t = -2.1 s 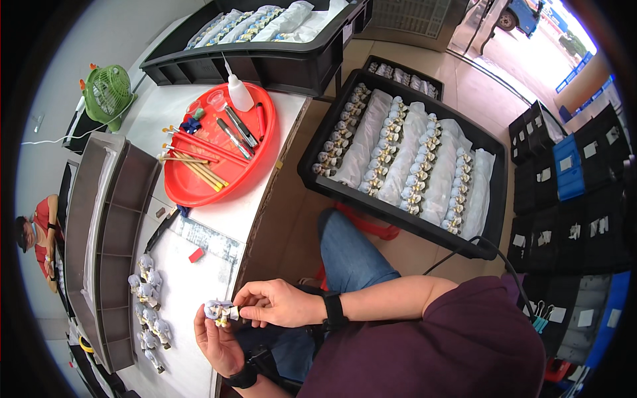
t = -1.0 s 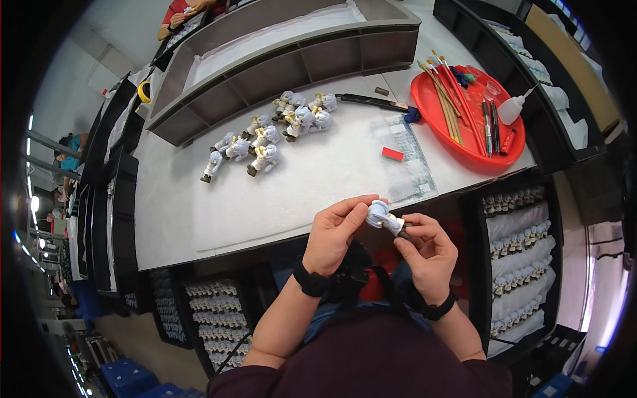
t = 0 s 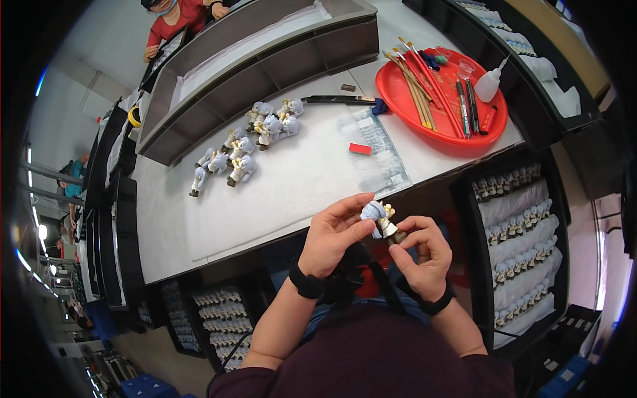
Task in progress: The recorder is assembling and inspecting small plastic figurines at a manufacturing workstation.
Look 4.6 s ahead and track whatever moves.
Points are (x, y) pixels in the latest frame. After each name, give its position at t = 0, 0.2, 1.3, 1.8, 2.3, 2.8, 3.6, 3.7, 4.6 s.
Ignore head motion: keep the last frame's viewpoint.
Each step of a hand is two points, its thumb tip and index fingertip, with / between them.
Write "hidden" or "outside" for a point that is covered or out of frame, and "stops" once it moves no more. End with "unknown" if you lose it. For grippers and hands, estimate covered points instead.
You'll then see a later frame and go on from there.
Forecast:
small white figurine with pale blue hair: (381, 220) (389, 221) (557, 276) (546, 281) hidden hidden hidden hidden hidden
small white figurine with pale blue hair: (268, 131) (268, 131) (268, 131) (268, 131) (268, 131) (270, 128) (358, 206) (360, 207) (366, 208)
left hand: (371, 224)/(373, 195) (378, 227)/(379, 198) (415, 254)/(427, 239) (411, 247)/(424, 234) (376, 200)/(384, 182) (276, 141)/(277, 119) (336, 194)/(344, 189) (337, 196)/(345, 190) (341, 202)/(352, 188)
right hand: (393, 247)/(403, 241) (408, 240)/(416, 225) (551, 278)/(557, 274) (543, 287)/(547, 278) (552, 257)/(559, 246) (453, 232)/(450, 216) (385, 215)/(371, 214) (386, 214)/(371, 215) (379, 232)/(383, 210)

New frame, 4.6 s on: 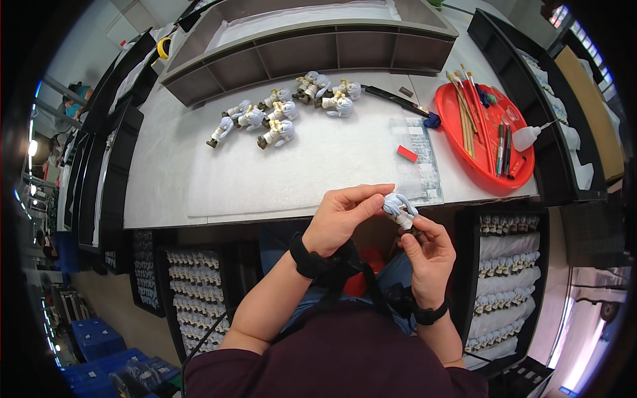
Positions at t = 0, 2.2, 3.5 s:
small white figurine with pale blue hair: (401, 213) (535, 310) (520, 324)
left hand: (379, 199)/(390, 190) (369, 170)/(364, 153) (371, 174)/(364, 167)
right hand: (404, 239)/(414, 219) (524, 313)/(535, 308) (519, 342)/(524, 332)

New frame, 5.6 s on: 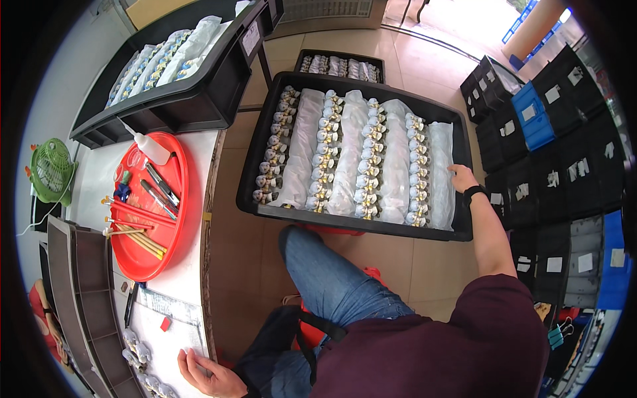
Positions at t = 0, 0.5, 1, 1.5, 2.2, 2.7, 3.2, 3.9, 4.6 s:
right hand: (456, 177)/(449, 167) (451, 172)/(445, 162) (352, 289)/(326, 267) (353, 291)/(304, 265) (353, 272)/(306, 246) (342, 249)/(315, 240) (312, 234)/(306, 227) outside unknown

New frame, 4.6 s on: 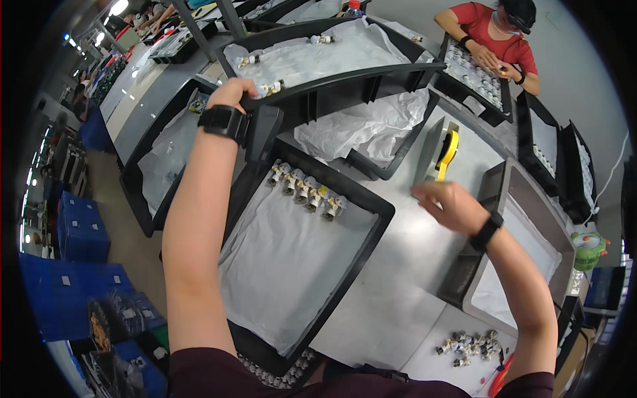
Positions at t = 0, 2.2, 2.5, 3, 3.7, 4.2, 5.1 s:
black tray with white liner and a few figurines: (323, 68) (338, 77) (338, 77) (338, 77) (338, 77) (338, 77) hidden
thin white wrapping sheet: (360, 129) (577, 278) (568, 269) (483, 280) (486, 341) (502, 331) outside
left hand: (249, 89)/(248, 93) (539, 345)/(553, 312) (582, 280)/(585, 285) (480, 269)/(475, 287) (446, 383)/(452, 341) (491, 320)/(491, 299) outside/(554, 391)

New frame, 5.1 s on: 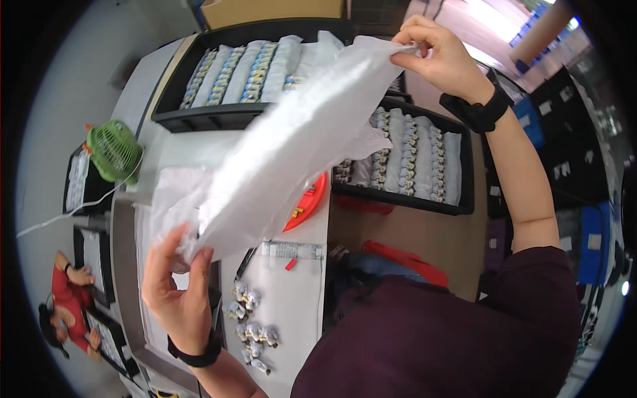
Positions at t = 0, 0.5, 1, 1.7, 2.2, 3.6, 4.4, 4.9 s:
thin white wrapping sheet: (294, 144) (390, 181) (441, 209) (485, 195) (475, 190) (469, 201) (461, 167) (450, 162)
left hand: (216, 257)/(182, 223) (331, 255)/(334, 243) (380, 238)/(377, 219) (469, 234)/(467, 228) (451, 212)/(444, 210) (458, 202)/(445, 195) (468, 207)/(450, 186) (450, 196)/(439, 176)
right hand: (396, 59)/(396, 48) (507, 151)/(506, 142) (495, 185)/(493, 180) (514, 196)/(514, 191) (492, 166)/(490, 165) (497, 185)/(484, 195) (467, 140)/(464, 132) (457, 144)/(456, 141)

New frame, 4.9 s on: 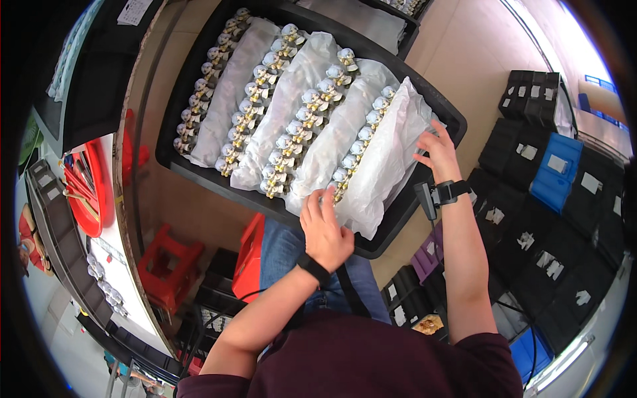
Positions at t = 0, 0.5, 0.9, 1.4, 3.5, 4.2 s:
thin white wrapping sheet: (385, 159) (371, 163) (370, 163) (372, 163) (360, 175) (360, 175)
left hand: (339, 223)/(331, 187) (357, 228)/(359, 206) (364, 238)/(361, 220) (362, 236)/(356, 227) unknown
right hand: (423, 132)/(431, 122) (403, 111)/(406, 109) (407, 112)/(403, 113) (408, 110)/(400, 112) unknown

